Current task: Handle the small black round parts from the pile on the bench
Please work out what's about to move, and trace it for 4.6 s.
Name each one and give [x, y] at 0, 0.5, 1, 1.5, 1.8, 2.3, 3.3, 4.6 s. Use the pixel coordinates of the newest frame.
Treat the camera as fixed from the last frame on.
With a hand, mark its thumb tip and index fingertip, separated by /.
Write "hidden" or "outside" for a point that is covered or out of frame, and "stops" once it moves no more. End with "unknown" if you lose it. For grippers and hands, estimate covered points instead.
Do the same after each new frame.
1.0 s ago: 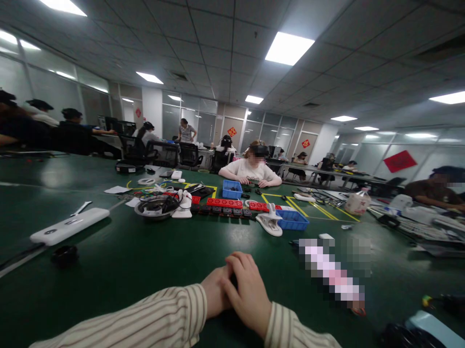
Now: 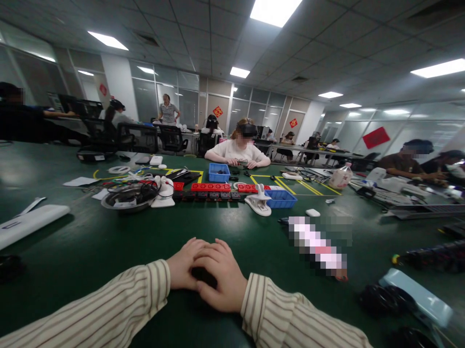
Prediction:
left hand: [206, 287]/[217, 254] [208, 284]/[219, 247] [208, 296]/[220, 250] [202, 288]/[220, 243] [204, 292]/[221, 254] [207, 288]/[208, 269] [204, 294]/[213, 274] [208, 304]/[217, 263]
right hand: [196, 286]/[192, 271] [200, 272]/[202, 261] [191, 284]/[199, 260] [206, 278]/[199, 270] [206, 288]/[196, 279] [204, 276]/[202, 271] [205, 294]/[198, 295] [190, 286]/[204, 267]

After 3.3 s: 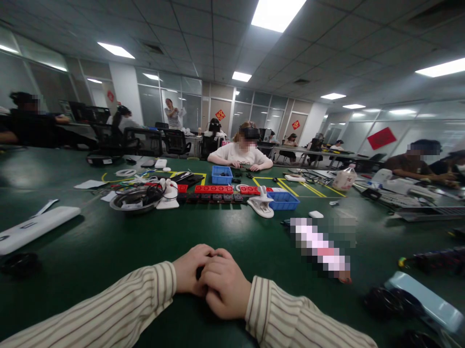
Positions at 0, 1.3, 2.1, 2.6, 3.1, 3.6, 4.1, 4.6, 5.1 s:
left hand: [208, 293]/[217, 274] [212, 303]/[221, 264] [210, 304]/[219, 263] [205, 288]/[217, 273] [210, 288]/[215, 265] [208, 291]/[220, 263] [207, 288]/[217, 267] [208, 294]/[221, 263] [207, 287]/[216, 268]
right hand: [209, 292]/[202, 293] [195, 285]/[208, 267] [196, 283]/[209, 265] [212, 287]/[200, 278] [202, 276]/[208, 264] [209, 291]/[201, 279] [205, 278]/[204, 269] [204, 288]/[202, 273] [205, 277]/[204, 268]

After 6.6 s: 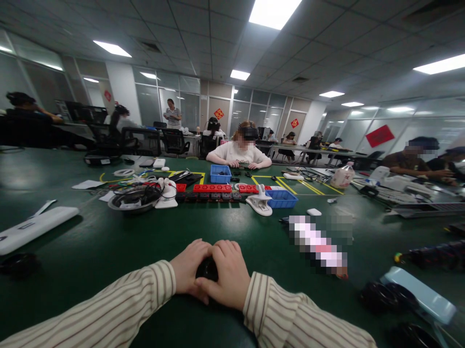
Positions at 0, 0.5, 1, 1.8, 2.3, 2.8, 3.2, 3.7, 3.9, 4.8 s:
left hand: [209, 297]/[218, 257] [204, 290]/[213, 274] [211, 298]/[219, 259] [207, 293]/[220, 264] [206, 287]/[215, 267] [206, 289]/[217, 262] [207, 281]/[211, 265] [208, 284]/[211, 268] [212, 287]/[214, 258] [209, 288]/[211, 262]
right hand: [194, 281]/[207, 260] [209, 289]/[202, 285] [196, 277]/[208, 262] [201, 287]/[200, 272] [201, 277]/[204, 268] [205, 283]/[201, 271] [200, 273]/[207, 259] [212, 285]/[200, 279] [199, 277]/[204, 256] [202, 276]/[203, 264]

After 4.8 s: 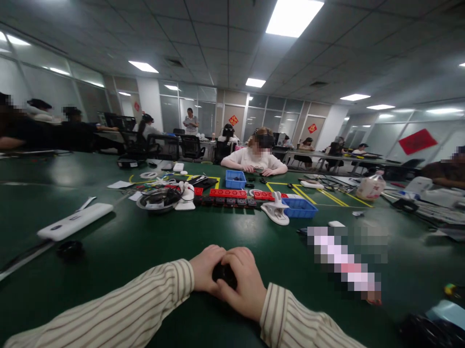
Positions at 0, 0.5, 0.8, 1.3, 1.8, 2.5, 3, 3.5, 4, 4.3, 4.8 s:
small black round part: [225, 275] [225, 275] [223, 278] [224, 277] [224, 281] [220, 280] [224, 278] [223, 284] [223, 280] [220, 282] [225, 277]
left hand: [226, 295]/[228, 268] [223, 295]/[221, 272] [223, 296]/[225, 273] [225, 298]/[226, 274] [225, 303]/[231, 272] [222, 298]/[229, 279] stops
right hand: [221, 281]/[222, 270] [222, 276]/[221, 273] [228, 291]/[217, 284] [223, 279]/[222, 274] [222, 291]/[219, 276] [230, 297]/[217, 285] [221, 280]/[224, 274] [222, 294]/[216, 281] [223, 286]/[220, 279] [227, 299]/[215, 288] [220, 280]/[225, 273]

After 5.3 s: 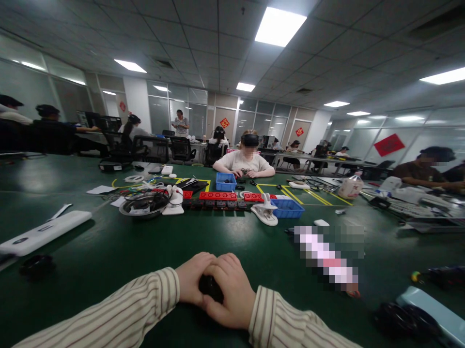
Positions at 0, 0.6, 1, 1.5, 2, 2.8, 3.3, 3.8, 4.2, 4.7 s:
right hand: [205, 299]/[204, 281] [212, 296]/[206, 289] [203, 297]/[209, 277] [212, 297]/[207, 291] [201, 294]/[210, 273] [212, 296]/[205, 284] [213, 284]/[210, 277] [206, 294]/[206, 277] [211, 284]/[211, 277] [205, 298]/[203, 281]

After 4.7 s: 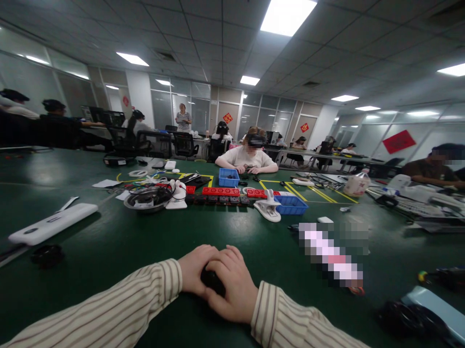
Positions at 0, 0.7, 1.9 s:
right hand: [208, 291]/[206, 275] [217, 299]/[206, 294] [206, 294]/[204, 271]

